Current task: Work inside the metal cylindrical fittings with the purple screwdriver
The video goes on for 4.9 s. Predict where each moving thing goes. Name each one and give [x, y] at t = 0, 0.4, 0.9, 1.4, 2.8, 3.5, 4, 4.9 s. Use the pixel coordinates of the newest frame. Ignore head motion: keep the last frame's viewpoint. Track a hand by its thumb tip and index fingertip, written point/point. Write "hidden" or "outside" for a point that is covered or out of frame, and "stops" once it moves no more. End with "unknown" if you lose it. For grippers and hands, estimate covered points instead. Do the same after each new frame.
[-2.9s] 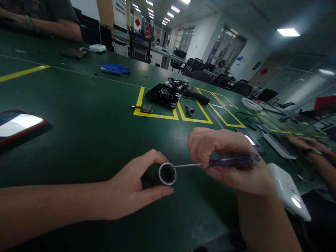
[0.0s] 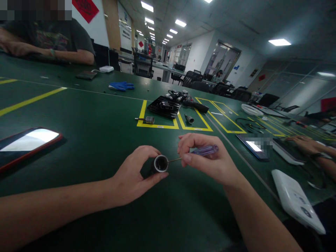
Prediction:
dark metal cylindrical fitting with silver rim: [160, 165] [160, 163] [158, 162] [156, 154] [152, 145] [152, 145] [153, 146] [157, 156]
purple-handled screwdriver: [196, 153] [196, 148] [195, 154] [187, 143] [182, 147] [186, 144] [188, 148] [195, 147]
left hand: [162, 173]/[161, 163] [162, 172]/[160, 161] [161, 168]/[159, 159] [158, 161]/[156, 152] [155, 151]/[150, 145] [156, 151]/[152, 143] [158, 153]/[152, 146] [160, 164]/[158, 155]
right hand: [181, 158]/[186, 162] [185, 149]/[188, 154] [179, 156]/[184, 162] [181, 140]/[183, 144] [175, 142]/[176, 145] [181, 140]/[182, 142] [178, 145]/[178, 147] [180, 145]/[181, 150]

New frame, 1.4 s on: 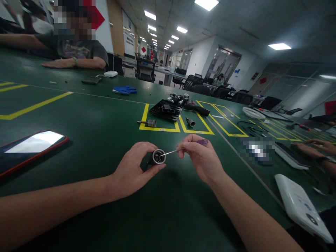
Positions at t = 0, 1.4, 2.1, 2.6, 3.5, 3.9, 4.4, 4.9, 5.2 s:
dark metal cylindrical fitting with silver rim: [158, 157] [155, 148] [155, 148] [155, 149] [160, 158] stops
purple-handled screwdriver: [189, 146] [184, 150] [188, 147] [190, 151] [196, 150] [197, 156] [195, 153] stops
left hand: [160, 164]/[158, 154] [157, 153]/[153, 148] [158, 153]/[154, 146] [160, 155]/[155, 149] [163, 167]/[161, 157] stops
right hand: [182, 143]/[184, 147] [177, 145]/[178, 148] [183, 143]/[184, 145] [180, 148]/[180, 150] [182, 148]/[183, 153] [184, 153]/[185, 164] [181, 152]/[182, 159] stops

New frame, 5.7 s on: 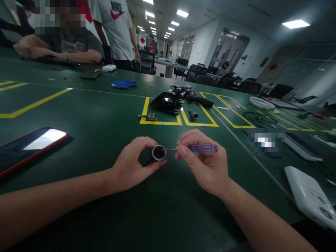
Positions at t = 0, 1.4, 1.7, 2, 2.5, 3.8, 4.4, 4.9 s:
dark metal cylindrical fitting with silver rim: [158, 153] [158, 154] [158, 154] [159, 154] [159, 154] [157, 158] [160, 162] [161, 163]
purple-handled screwdriver: [194, 149] [193, 150] [194, 143] [197, 141] [191, 150] [180, 138] [191, 144] [189, 149]
left hand: [161, 160]/[158, 150] [161, 160]/[159, 150] [160, 161]/[159, 149] [160, 160]/[159, 149] [161, 161]/[158, 151] [160, 167]/[158, 153] [163, 171]/[161, 156] [163, 171]/[161, 157]
right hand: [178, 149]/[179, 155] [178, 148]/[179, 157] [182, 139]/[182, 145] [186, 137]/[185, 144] [175, 150]/[177, 158] [164, 135]/[169, 145] [172, 145]/[179, 154] [169, 151]/[176, 160]

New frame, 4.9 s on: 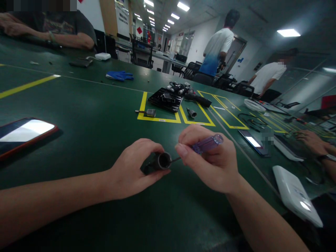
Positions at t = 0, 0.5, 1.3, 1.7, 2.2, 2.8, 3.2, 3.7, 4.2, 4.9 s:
purple-handled screwdriver: [198, 148] [197, 149] [199, 152] [204, 152] [201, 152] [201, 152] [200, 153] [206, 154] [208, 156] [203, 158]
right hand: [177, 150]/[184, 159] [177, 150]/[182, 159] [179, 154]/[183, 160] [184, 154]/[187, 161] [181, 155]/[185, 160] [181, 155]/[185, 159] [179, 156]/[183, 160] [184, 157]/[187, 162] [183, 161]/[187, 164] [181, 164]/[183, 168]

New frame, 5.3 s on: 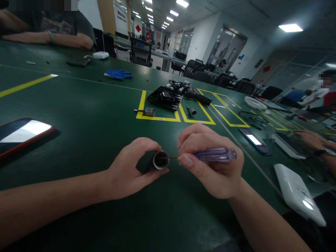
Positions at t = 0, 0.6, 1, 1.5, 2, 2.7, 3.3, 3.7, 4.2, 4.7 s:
purple-handled screwdriver: [202, 156] [204, 145] [207, 145] [200, 150] [204, 149] [207, 148] [203, 151] [204, 151] [205, 152] [203, 150]
right hand: [179, 161]/[181, 166] [184, 149]/[187, 154] [189, 148]/[191, 154] [180, 155]/[183, 162] [183, 154]/[186, 159] [187, 151]/[188, 158] [182, 156]/[184, 162] [183, 155]/[185, 162] [186, 157]/[188, 160] [186, 156]/[188, 160]

